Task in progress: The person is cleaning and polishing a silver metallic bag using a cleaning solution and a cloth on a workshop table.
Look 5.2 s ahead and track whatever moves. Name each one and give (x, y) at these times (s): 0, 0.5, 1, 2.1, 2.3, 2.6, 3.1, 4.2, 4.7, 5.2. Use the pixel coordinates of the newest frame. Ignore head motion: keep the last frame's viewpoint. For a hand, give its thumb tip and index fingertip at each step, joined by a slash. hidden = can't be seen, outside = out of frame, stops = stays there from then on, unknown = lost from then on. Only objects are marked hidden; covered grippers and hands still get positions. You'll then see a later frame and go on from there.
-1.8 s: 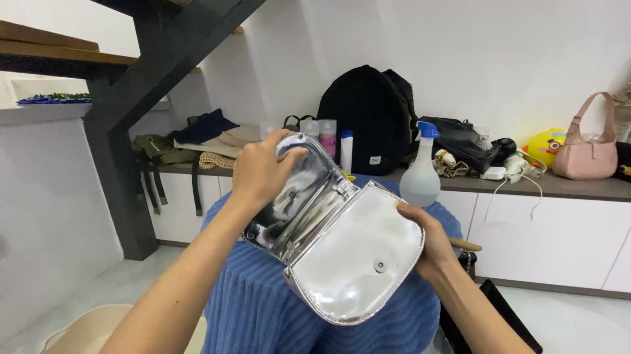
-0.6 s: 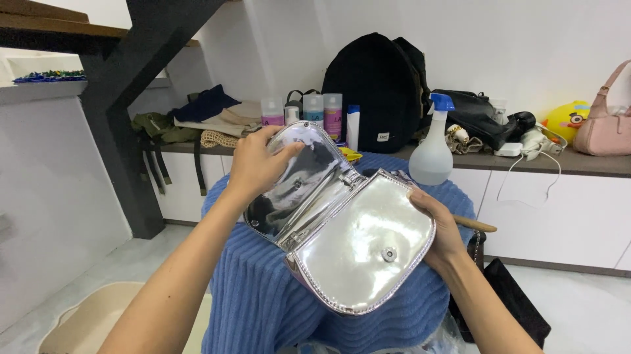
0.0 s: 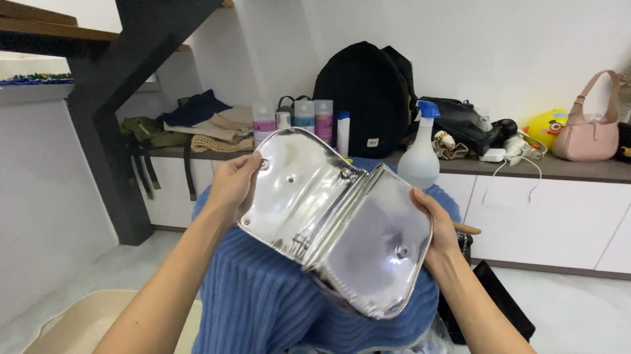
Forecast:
silver metallic handbag: (337, 221) (316, 158) (360, 182) (349, 209) (350, 210) (351, 213) (350, 216) (356, 201) (355, 195) (351, 182)
left hand: (263, 153)/(266, 153) (237, 144)/(250, 145) (303, 189)/(303, 193) (295, 233)/(288, 234) (292, 222)/(291, 232) (250, 189)/(249, 184) (274, 208)/(269, 190) (324, 170)/(307, 184) (320, 167)/(320, 165) (321, 162)/(330, 170)
right hand: (414, 192)/(406, 186) (402, 202)/(391, 172) (420, 182)/(411, 186) (402, 167)/(395, 167) (398, 167)/(388, 170) (400, 166)/(388, 170) (401, 166)/(383, 174) (446, 167)/(412, 195) (395, 160)/(399, 157) (380, 179)/(380, 184)

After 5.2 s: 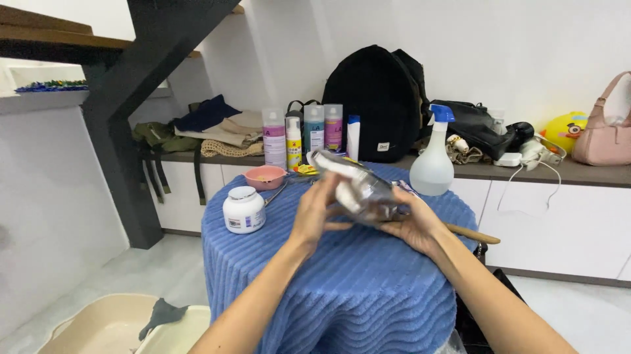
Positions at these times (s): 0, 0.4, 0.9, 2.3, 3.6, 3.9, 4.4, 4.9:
silver metallic handbag: (363, 190) (399, 169) (387, 168) (371, 179) (369, 179) (371, 179) (368, 178) (341, 169)
left hand: (333, 170)/(341, 177) (408, 231)/(364, 149) (394, 228)/(341, 134) (382, 238)/(331, 142) (386, 237)/(326, 145) (384, 240)/(327, 149) (386, 237)/(325, 145) (350, 194)/(311, 149)
right hand: (393, 186)/(392, 191) (391, 192)/(380, 201) (384, 192)/(377, 211) (382, 212)/(387, 211) (386, 210)/(384, 211) (388, 209)/(385, 210) (388, 212)/(386, 213) (393, 183)/(378, 212)

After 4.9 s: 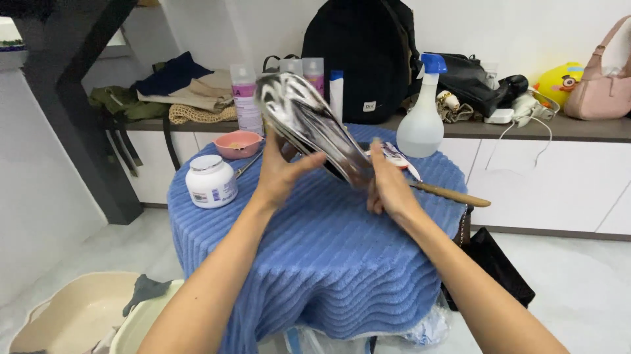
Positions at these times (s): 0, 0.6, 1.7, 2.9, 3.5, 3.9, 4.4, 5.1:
silver metallic handbag: (314, 128) (324, 137) (347, 169) (305, 169) (305, 169) (305, 169) (305, 169) (308, 181)
white cream jar: (211, 182) (211, 182) (211, 182) (235, 143) (254, 149) (256, 154) (256, 154) (208, 163)
left hand: (326, 157)/(280, 107) (319, 139)/(309, 125) (349, 184)/(356, 161) (246, 168)/(233, 122) (267, 167)/(243, 126) (266, 176)/(255, 135) (267, 175)/(252, 135) (231, 173)/(187, 154)
right hand: (374, 143)/(359, 176) (349, 161)/(336, 164) (390, 138)/(384, 133) (369, 156)/(369, 157) (292, 174)/(266, 146) (297, 183)/(270, 165) (296, 185)/(265, 159) (333, 226)/(349, 139)

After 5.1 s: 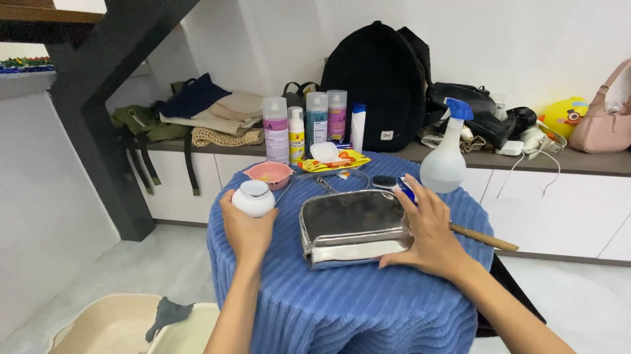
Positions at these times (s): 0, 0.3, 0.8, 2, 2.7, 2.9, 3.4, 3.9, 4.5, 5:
left hand: (274, 211)/(233, 192) (275, 211)/(232, 186) (341, 191)/(335, 178) (328, 201)/(334, 190) stops
right hand: (376, 269)/(394, 187) (398, 235)/(425, 181) (416, 237)/(419, 202) (397, 244)/(416, 193) (375, 247)/(392, 217) (377, 256)/(368, 218) (332, 302)/(330, 242) (318, 319)/(325, 253) (340, 301)/(341, 252) (338, 297)/(332, 249)

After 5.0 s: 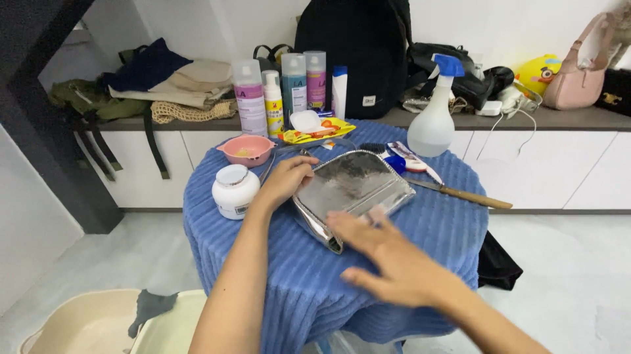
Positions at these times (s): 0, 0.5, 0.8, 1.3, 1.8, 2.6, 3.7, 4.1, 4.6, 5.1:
right hand: (338, 274)/(326, 223) (350, 277)/(340, 220) (349, 252)/(362, 201) (361, 261)/(351, 212) (386, 207)/(379, 193) (368, 248)/(350, 218) (340, 241)/(358, 198) (348, 255)/(357, 203) (337, 258)/(342, 202) (343, 289)/(339, 218)

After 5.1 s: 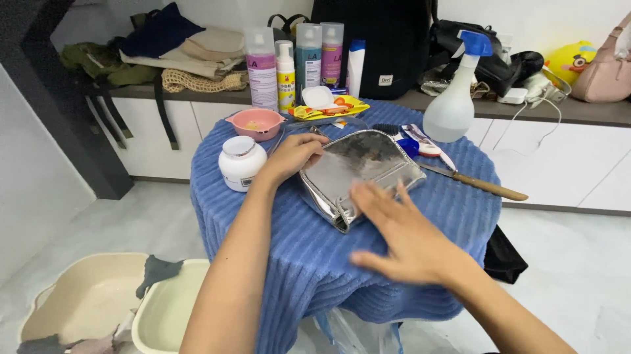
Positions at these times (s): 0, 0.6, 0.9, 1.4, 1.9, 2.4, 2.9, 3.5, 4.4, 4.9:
left hand: (323, 152)/(330, 145) (324, 156)/(333, 149) (324, 157)/(331, 151) (323, 156)/(331, 151) (326, 155)/(331, 150) (327, 155)/(333, 149) (325, 156)/(331, 149) (325, 157)/(331, 149) (275, 119)/(276, 112) (281, 175)/(226, 131)
right hand: (348, 266)/(349, 196) (397, 203)/(385, 183) (378, 237)/(369, 191) (362, 258)/(344, 197) (377, 243)/(354, 210) (390, 232)/(370, 195) (395, 203)/(386, 176) (366, 215)/(380, 169) (456, 159)/(450, 166) (434, 181)/(446, 180)

